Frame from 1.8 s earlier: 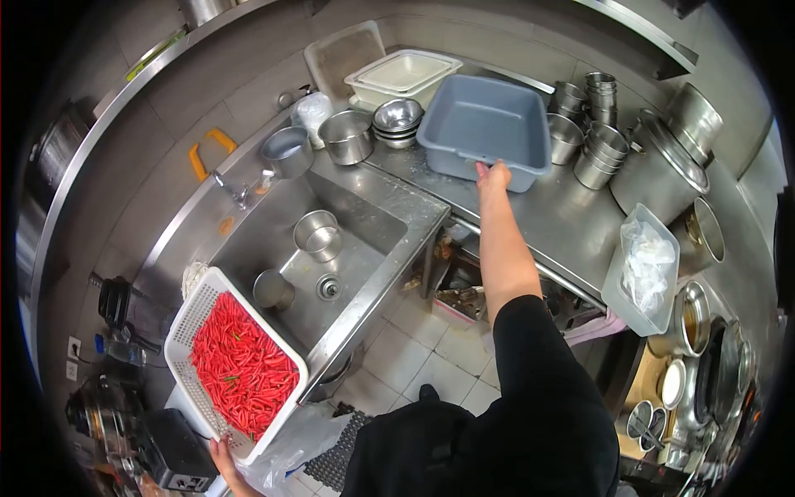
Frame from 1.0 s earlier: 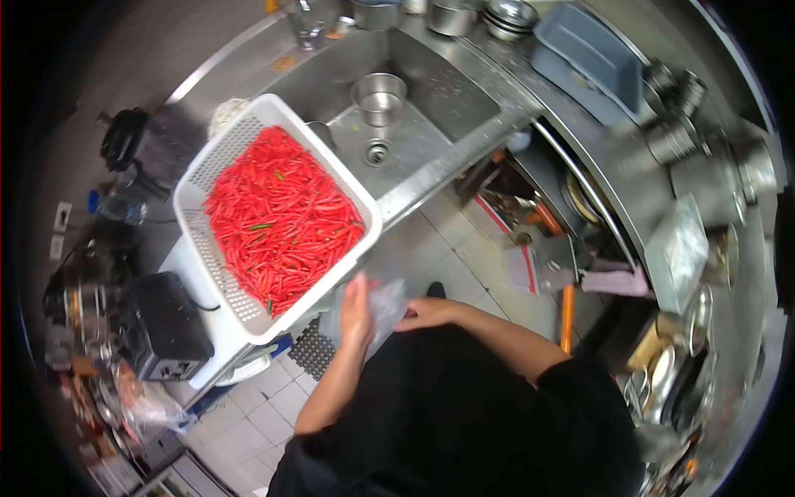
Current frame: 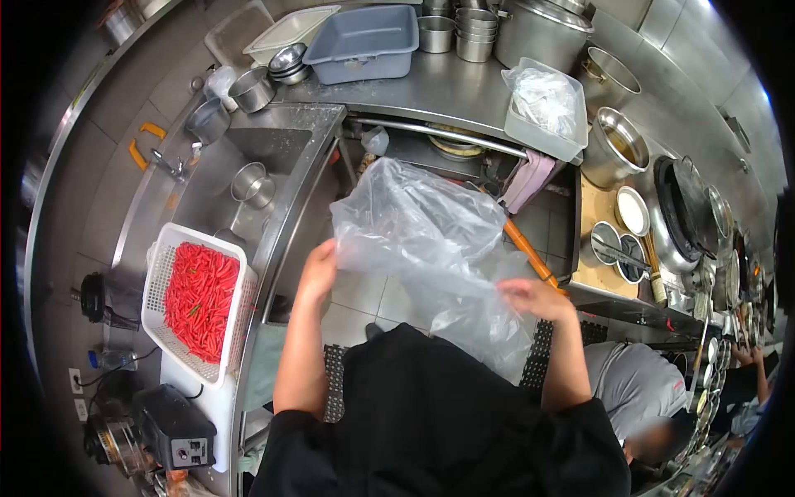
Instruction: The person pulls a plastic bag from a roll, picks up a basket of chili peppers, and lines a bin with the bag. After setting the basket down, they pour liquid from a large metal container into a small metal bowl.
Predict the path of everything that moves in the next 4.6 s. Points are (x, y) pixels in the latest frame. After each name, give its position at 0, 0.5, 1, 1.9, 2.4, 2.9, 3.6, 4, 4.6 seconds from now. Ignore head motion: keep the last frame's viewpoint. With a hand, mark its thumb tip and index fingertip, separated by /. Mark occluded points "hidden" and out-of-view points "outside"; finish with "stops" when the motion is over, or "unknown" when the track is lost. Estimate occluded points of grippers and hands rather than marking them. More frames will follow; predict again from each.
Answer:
large clear plastic bag: (429, 248) (361, 274) (369, 257) (431, 106) (408, 269) (425, 286) (455, 204) (514, 313) (463, 86)
left hand: (346, 248)/(352, 244) (272, 272)/(295, 268) (350, 260)/(354, 263) (323, 103)/(316, 96) (304, 198)/(310, 204) (359, 339)/(354, 324) (308, 114)/(315, 109) (392, 288)/(392, 289) (354, 62)/(371, 46)
right hand: (507, 287)/(502, 277) (399, 271)/(403, 265) (406, 272)/(414, 260) (551, 126)/(560, 120) (538, 223)/(534, 234) (486, 356)/(483, 348) (572, 301)/(555, 289) (557, 381)/(553, 373) (684, 107)/(683, 109)

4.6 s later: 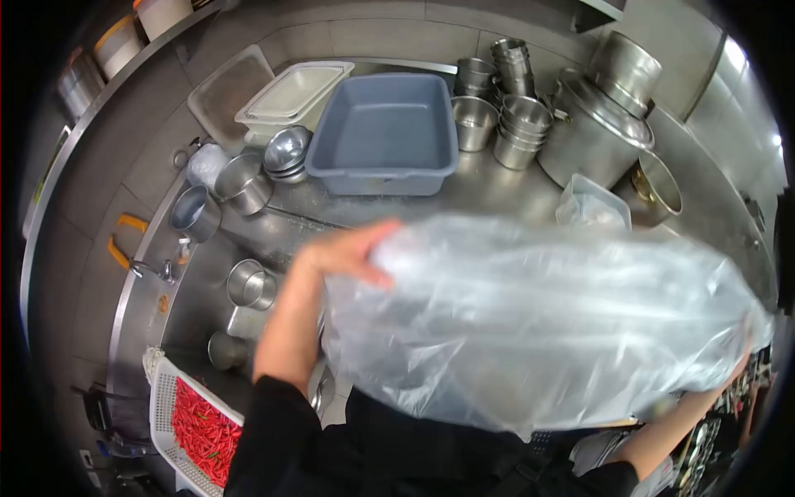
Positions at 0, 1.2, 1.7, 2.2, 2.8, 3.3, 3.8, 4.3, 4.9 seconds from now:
blue-gray plastic bin: (385, 132) (397, 185) (409, 215) (409, 215) (409, 215) (409, 215) (409, 215) (420, 235) (422, 243)
large clear plastic bag: (534, 321) (454, 66) (375, 59) (405, 153) (401, 149) (392, 120) (393, 152) (408, 178) (415, 196)
left hand: (389, 275)/(412, 230) (415, 228)/(395, 225) (273, 86)/(295, 84) (225, 141)/(234, 143) (310, 130)/(304, 122) (334, 97)/(333, 76) (341, 110)/(343, 111) (344, 125)/(342, 139) (334, 148)/(346, 155)
right hand: (739, 322)/(736, 312) outside (370, 60)/(371, 52) (600, 163)/(592, 168) (474, 148)/(475, 141) (421, 91)/(421, 70) (424, 96)/(432, 98) (441, 115)/(447, 115) (464, 156)/(461, 164)

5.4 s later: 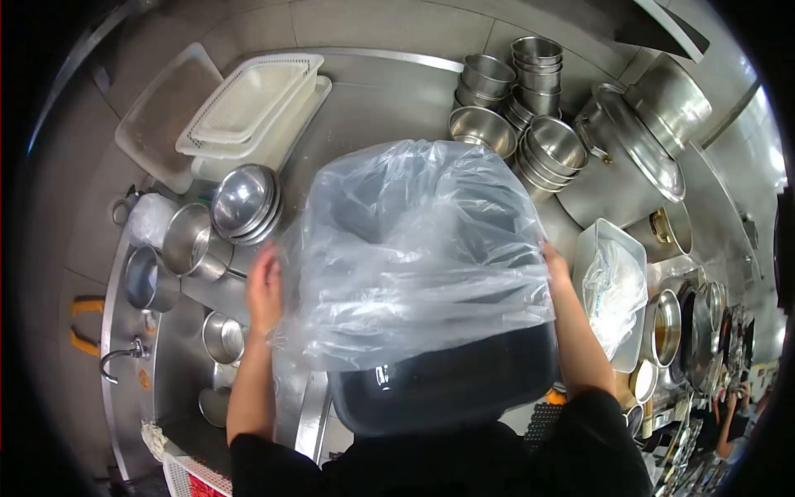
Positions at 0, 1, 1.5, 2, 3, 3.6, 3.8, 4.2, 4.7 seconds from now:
blue-gray plastic bin: (430, 296) (402, 263) (407, 249) (393, 249) (393, 249) (393, 249) (393, 249) (393, 249) (385, 226)
large clear plastic bag: (420, 255) (407, 261) (413, 253) (405, 260) (407, 252) (399, 242) (399, 241) (395, 246) (395, 230)
left hand: (289, 266)/(283, 244) (382, 381)/(378, 364) (403, 387)/(401, 368) (310, 353)/(283, 342) (366, 249)/(355, 225) (374, 215)/(340, 181) (372, 209)/(339, 178) (386, 280)/(367, 268) (340, 360)/(322, 330)
right hand: (540, 236)/(528, 232) (492, 353)/(493, 341) (538, 306)/(541, 300) (530, 312)/(535, 310) (413, 280)/(420, 256) (392, 192)/(401, 165) (397, 190)/(402, 166) (433, 344)/(433, 308) (475, 320)/(471, 313)

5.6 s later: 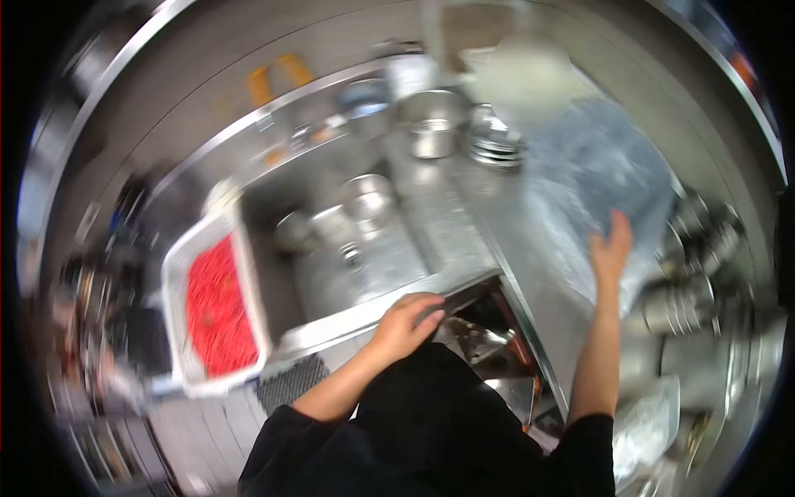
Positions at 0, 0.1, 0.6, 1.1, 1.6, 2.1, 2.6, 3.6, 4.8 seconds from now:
white basket of red chili peppers: (214, 302) (214, 302) (214, 302) (214, 302) (217, 313) (389, 363) (584, 364) (618, 311) (618, 311)
left hand: (439, 314)/(439, 298) (399, 343)/(397, 330) (181, 394)/(182, 388) (160, 359)/(161, 352) (179, 343)/(176, 324) (282, 369)/(290, 339) (559, 330)/(571, 315) (248, 440)/(251, 442) outside
right hand: (597, 231)/(614, 211) (589, 243)/(606, 224) (359, 362)/(355, 347) (266, 366)/(271, 353) (259, 342)/(260, 325) (433, 468)/(453, 454) (574, 466)/(586, 457) (372, 365)/(374, 366) outside

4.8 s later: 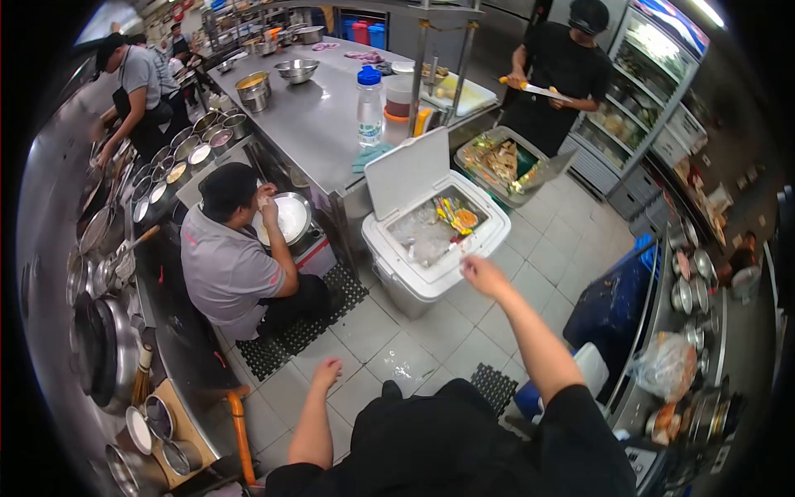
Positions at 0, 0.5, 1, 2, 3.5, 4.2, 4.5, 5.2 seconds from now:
knife with a yellow handle: (421, 122) (418, 120) (427, 117) (332, 493) outside outside outside outside
left hand: (339, 362)/(340, 361) (388, 445)/(390, 447) (447, 396)/(452, 397) outside/(456, 496) outside outside outside outside
right hand: (463, 267)/(464, 260) (419, 116)/(420, 112) (424, 117)/(418, 112) (344, 469)/(331, 467) outside outside outside outside

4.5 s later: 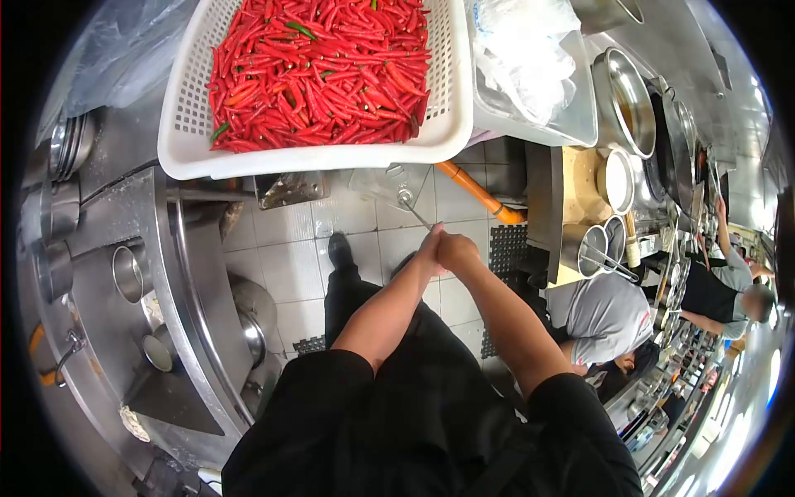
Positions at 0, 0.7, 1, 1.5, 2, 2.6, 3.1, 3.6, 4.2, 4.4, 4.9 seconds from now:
knife with a yellow handle: (421, 219) (419, 218) (433, 252) (417, 272) (452, 350) (482, 482) (468, 484) (467, 427) (447, 400) (445, 384) (446, 323)
small round cap: (405, 195) (406, 203) (406, 205) (407, 210) (454, 280) (502, 467) hidden hidden hidden hidden hidden
left hand: (445, 220)/(461, 233) (421, 213)/(440, 227) (392, 247)/(392, 272) (368, 278)/(358, 293) (386, 298)/(371, 306) (459, 332)/(446, 325) (467, 387)/(458, 379) (467, 374)/(454, 367) (393, 258)/(380, 257) (409, 204)/(398, 199) (409, 173)/(403, 169)
right hand: (443, 245)/(446, 239) (429, 242)/(430, 228) (439, 279)/(437, 252) (413, 313)/(427, 290) (431, 386)/(452, 373) (465, 479)/(469, 485) (448, 485)/(454, 489) (444, 447)/(449, 443) (438, 420)/(444, 418) (437, 405)/(440, 404) (442, 357)/(447, 356)

